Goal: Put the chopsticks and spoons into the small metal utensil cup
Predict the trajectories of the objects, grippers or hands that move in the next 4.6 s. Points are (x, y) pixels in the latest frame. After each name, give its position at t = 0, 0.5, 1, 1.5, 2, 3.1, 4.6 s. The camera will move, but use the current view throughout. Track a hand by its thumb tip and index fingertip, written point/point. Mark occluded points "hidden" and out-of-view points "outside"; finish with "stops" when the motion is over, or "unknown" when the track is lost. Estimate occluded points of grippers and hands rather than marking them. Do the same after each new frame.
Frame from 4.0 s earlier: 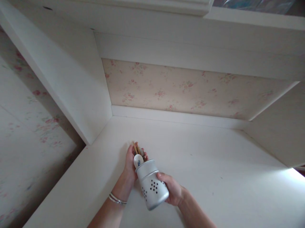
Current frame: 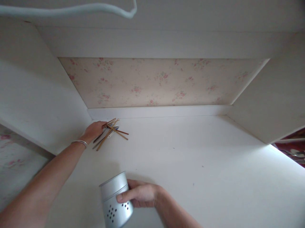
perforated metal utensil cup: (116, 200) (117, 201) (136, 164) (135, 125) hidden (133, 121) (133, 121)
left hand: (105, 126)/(108, 126) (103, 126)/(104, 122) (114, 155)/(109, 160) (122, 168)/(112, 173) (123, 168)/(113, 172) (142, 173)/(137, 174) (141, 175)/(138, 176)
right hand: (118, 207)/(107, 192) (118, 207)/(107, 194) (134, 175)/(135, 158) (131, 130)/(138, 122) unknown

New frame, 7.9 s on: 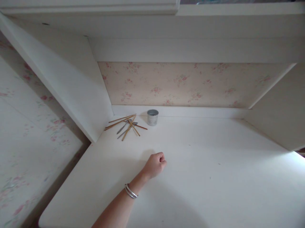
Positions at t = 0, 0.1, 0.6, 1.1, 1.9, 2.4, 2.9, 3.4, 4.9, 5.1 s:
bunch of chopsticks and spoons: (127, 125) (127, 125) (127, 125) (127, 125) (130, 133) (132, 139) (118, 153) (122, 151) (122, 148) (122, 148)
left hand: (164, 163)/(161, 164) (164, 163)/(161, 164) (165, 162)/(161, 164) (161, 155)/(156, 157) unknown

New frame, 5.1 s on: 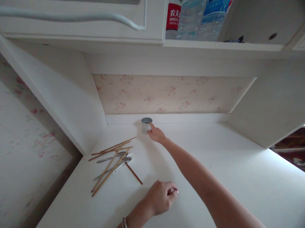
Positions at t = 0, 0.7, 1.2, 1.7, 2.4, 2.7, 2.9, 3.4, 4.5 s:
perforated metal utensil cup: (147, 125) (150, 139) (161, 158) stops
light wooden chopstick: (111, 172) (111, 172) (111, 172) (111, 172) (111, 172) (112, 173) (112, 173) (151, 132) (165, 143)
left hand: (178, 194)/(179, 195) (174, 190)/(176, 192) (176, 198)/(176, 199) (177, 197)/(178, 200) (125, 159)/(124, 161) unknown
right hand: (148, 131)/(149, 125) (154, 135)/(152, 136) (168, 161)/(165, 160) (171, 166)/(169, 158) (176, 162)/(174, 159) stops

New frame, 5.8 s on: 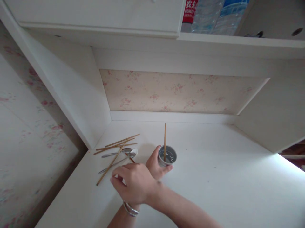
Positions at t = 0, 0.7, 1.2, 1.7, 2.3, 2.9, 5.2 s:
light wooden chopstick: (165, 142) (165, 142) (165, 142) (165, 142) (165, 142) (172, 149) (176, 149)
light wooden chopstick: (112, 163) (107, 165) (135, 149) (184, 121) (175, 146) (172, 149) (178, 150)
right hand: (116, 177)/(115, 178) (114, 160)/(113, 163) unknown

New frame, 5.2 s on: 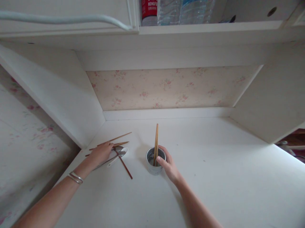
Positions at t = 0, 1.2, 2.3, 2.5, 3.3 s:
brown wooden chopstick: hidden (148, 132) (154, 144) stops

